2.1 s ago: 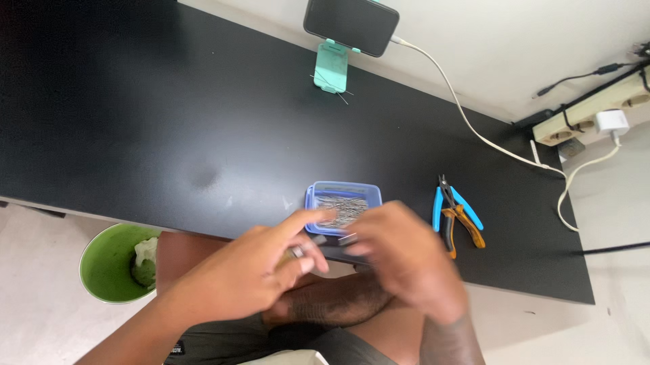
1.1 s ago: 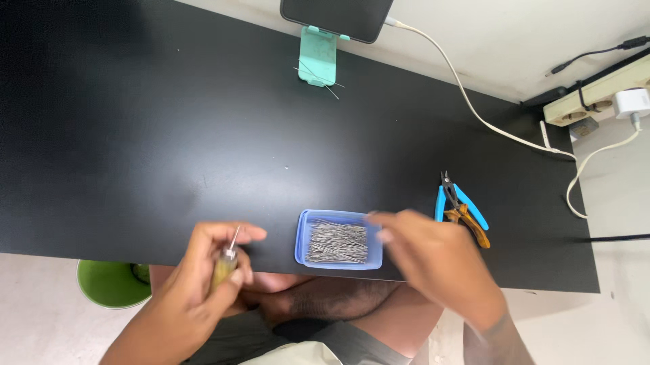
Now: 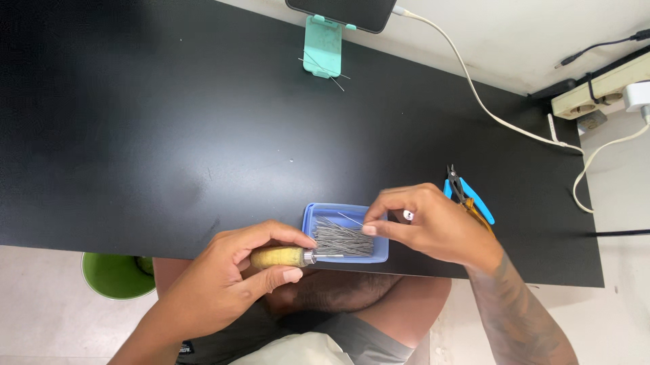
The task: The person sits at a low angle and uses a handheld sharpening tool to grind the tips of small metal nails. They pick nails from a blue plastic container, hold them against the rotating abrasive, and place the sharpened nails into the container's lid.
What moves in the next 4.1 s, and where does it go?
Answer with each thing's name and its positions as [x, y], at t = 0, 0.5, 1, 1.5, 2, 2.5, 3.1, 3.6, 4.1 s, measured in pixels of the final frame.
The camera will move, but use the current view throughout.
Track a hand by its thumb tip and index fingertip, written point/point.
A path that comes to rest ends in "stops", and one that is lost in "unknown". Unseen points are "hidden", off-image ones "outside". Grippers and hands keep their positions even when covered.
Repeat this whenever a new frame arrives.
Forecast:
translucent blue plastic container: [347, 233] [347, 233] [347, 233] [347, 233] [347, 233] [347, 231] [317, 216] [322, 217] [324, 216]
blue plastic lid: [342, 235] [342, 235] [342, 235] [342, 235] [342, 235] [342, 233] [403, 224] [377, 246] [394, 222]
yellow-handled tool with metal shaft: [287, 258] [312, 267] [314, 265] [287, 243] [279, 217] [304, 218] [245, 214] [255, 216] [263, 221]
dark brown metal cylinder: [408, 215] [434, 222] [435, 218] [437, 204] [432, 226] [400, 248] hidden hidden hidden
bunch of thin metal pins: [343, 238] [343, 238] [343, 238] [343, 238] [343, 238] [343, 238] [317, 221] stops
thin metal pin: [355, 221] [379, 246] [381, 256] [394, 226] hidden hidden hidden hidden hidden
left hand: [299, 270]/[312, 248] [322, 280]/[339, 265] [325, 274]/[343, 267] [321, 260]/[321, 252] [314, 253]/[310, 199] [321, 268]/[309, 221] [289, 254]/[255, 225] [293, 250]/[258, 228] [297, 249]/[267, 235]
right hand: [363, 228]/[367, 233] [392, 244]/[396, 250] [391, 244]/[388, 250] [389, 224]/[394, 236] [383, 227]/[386, 186] [359, 270]/[380, 195] [435, 223]/[425, 233] [358, 277]/[392, 223] [421, 199]/[411, 181]

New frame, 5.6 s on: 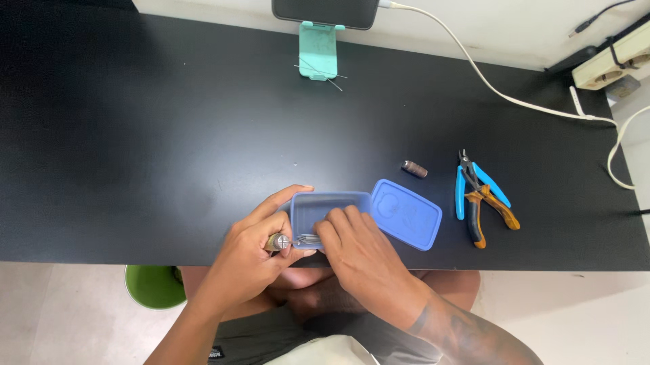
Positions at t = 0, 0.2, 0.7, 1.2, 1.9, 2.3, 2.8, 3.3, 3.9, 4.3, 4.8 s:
yellow-handled tool with metal shaft: [277, 242] [280, 241] [283, 242] [281, 242] [281, 242] [281, 250] [277, 234] [274, 232] [273, 228] [270, 229] [294, 286]
bunch of thin metal pins: [315, 240] [314, 242] [308, 244] [306, 246] [313, 245] [335, 174] [384, 198] [383, 193] [379, 205] [371, 209] [371, 209]
left hand: [298, 243]/[277, 251] [293, 246]/[278, 251] [291, 254]/[275, 249] [305, 254]/[274, 247] [302, 257]/[276, 249] [298, 256]/[272, 249] [305, 242]/[271, 241] [298, 236]/[267, 240] [293, 236]/[266, 238] [299, 249]/[266, 240] [306, 297]/[321, 278]
right hand: [328, 241]/[324, 240] [336, 241]/[329, 248] [331, 244]/[326, 250] [324, 253]/[321, 249] [332, 248]/[330, 251] [368, 194]/[363, 203] [399, 209]/[400, 208] [395, 216]/[402, 187] [390, 247]/[385, 192] [401, 210]/[399, 174] [436, 164]/[417, 166]

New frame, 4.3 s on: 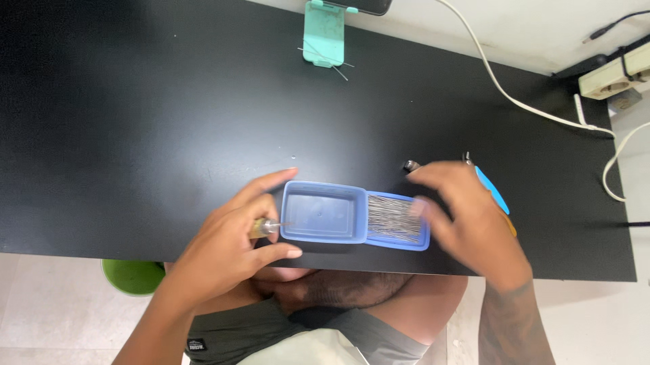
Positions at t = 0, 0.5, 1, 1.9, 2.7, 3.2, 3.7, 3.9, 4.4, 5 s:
yellow-handled tool with metal shaft: [263, 228] [289, 294] [301, 265] [304, 263] [333, 278] [336, 283] [346, 302] [345, 299] [307, 247] [313, 253]
dark brown metal cylinder: [414, 168] hidden hidden [442, 211] [431, 223] [422, 234] [419, 235] [418, 235] [405, 252] [372, 251]
thin metal pin: hidden hidden hidden hidden [385, 263] [378, 266] [377, 268] [376, 267] [329, 207] [336, 221]
left hand: [294, 250]/[258, 240] [301, 307]/[318, 285] [316, 278]/[324, 254] [317, 277]/[333, 258] [347, 293]/[356, 287] [344, 289]/[351, 286] [344, 305]/[368, 304] [340, 299]/[365, 300] [310, 252]/[333, 246] [322, 262]/[341, 243]
right hand: [403, 214]/[404, 176] [444, 169]/[423, 169] [403, 216]/[406, 217] [413, 216]/[416, 220] [378, 268]/[388, 277] [370, 269]/[382, 280] [365, 274]/[382, 286] [367, 270]/[379, 284] [389, 264]/[397, 239] [370, 264]/[380, 256]

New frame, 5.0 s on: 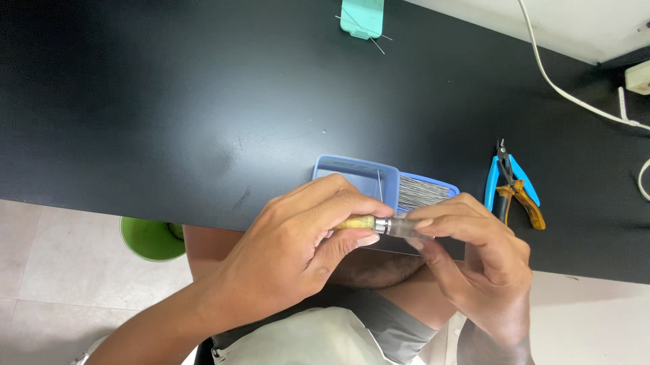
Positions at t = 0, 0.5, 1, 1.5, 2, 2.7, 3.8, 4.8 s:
yellow-handled tool with metal shaft: [359, 223] [371, 223] [366, 222] [360, 218] [356, 217] [370, 224] [328, 236] [369, 276]
dark brown metal cylinder: [410, 228] [425, 225] [423, 228] [421, 221] [417, 221] [419, 222] hidden [506, 247]
thin metal pin: [381, 193] [402, 226] [402, 260] [395, 247] [397, 234] [397, 230] [361, 199] [361, 199]
left hand: [369, 231]/[388, 214] [385, 217]/[397, 217] [381, 217]/[403, 217] [380, 220]/[401, 215] [374, 220]/[399, 212] [366, 219]/[388, 220] [346, 216]/[327, 216] [394, 279]/[408, 284]
right hand: [410, 240]/[423, 232] [445, 232]/[432, 233] [446, 233]/[432, 243] [430, 236]/[433, 224] [426, 237]/[426, 220] [409, 231]/[417, 216] [436, 203]/[443, 202] [458, 261]/[452, 263]

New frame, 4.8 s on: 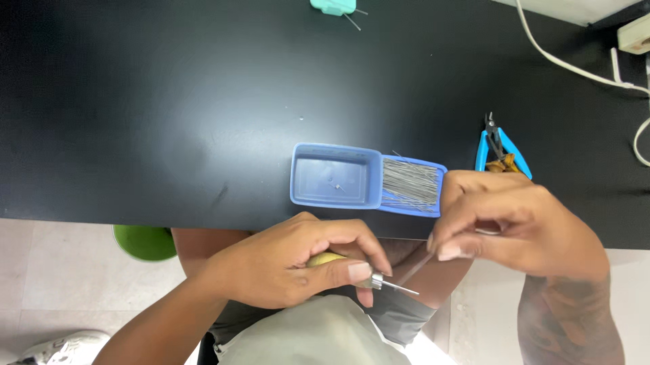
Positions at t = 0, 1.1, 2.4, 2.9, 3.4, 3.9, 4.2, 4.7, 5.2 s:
yellow-handled tool with metal shaft: [345, 269] [363, 297] [341, 225] [351, 221] [347, 217] [338, 216] [341, 218] [341, 218] [347, 217]
dark brown metal cylinder: [487, 227] [444, 218] [403, 226] [403, 219] stops
thin metal pin: [417, 267] [402, 273] [360, 198] [391, 226] [381, 248] [379, 232] [373, 234] [374, 226] [375, 217]
left hand: [369, 270]/[387, 273] [372, 306]/[398, 302] [356, 232]/[372, 216] [353, 213]/[369, 215] [334, 212]/[377, 207] [343, 209]/[379, 205] [345, 213]/[383, 209] [341, 215]/[382, 211] [355, 221]/[352, 213]
right hand: [438, 246]/[434, 247] [415, 265]/[402, 262] [414, 239]/[427, 220] [410, 231]/[411, 217] [415, 227]/[412, 218] [406, 230]/[407, 205] [418, 222]/[411, 227] [420, 227]/[408, 224] [401, 223]/[403, 226]

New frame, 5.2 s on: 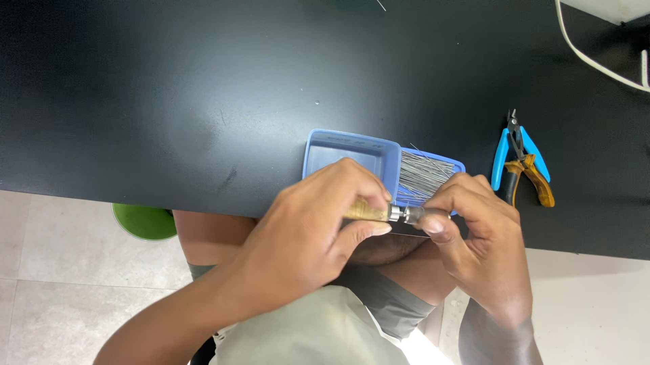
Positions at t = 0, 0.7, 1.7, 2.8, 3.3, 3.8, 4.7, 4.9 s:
yellow-handled tool with metal shaft: [370, 212] [285, 160] [363, 261] [403, 271] [356, 216] [359, 217] [360, 209] [382, 211]
dark brown metal cylinder: [428, 216] hidden [510, 231] hidden [447, 216] [420, 222] [427, 214] [428, 210]
thin metal pin: [403, 214] [350, 152] stops
thin metal pin: hidden hidden [433, 268] [429, 235] [388, 168] [385, 186] [399, 244] [402, 211]
left hand: [378, 216]/[377, 208] [315, 144]/[280, 137] [388, 270]/[402, 270] [405, 279]/[421, 278] [373, 222]/[389, 215] [380, 226]/[394, 211] [356, 206]/[405, 204] [378, 206]/[396, 204]
right hand: [427, 222]/[424, 224] [443, 185]/[440, 177] [457, 247]/[456, 250] [442, 255]/[432, 229] [436, 231]/[464, 209] [428, 234]/[442, 219] [440, 227]/[433, 220] [437, 221]/[449, 204]

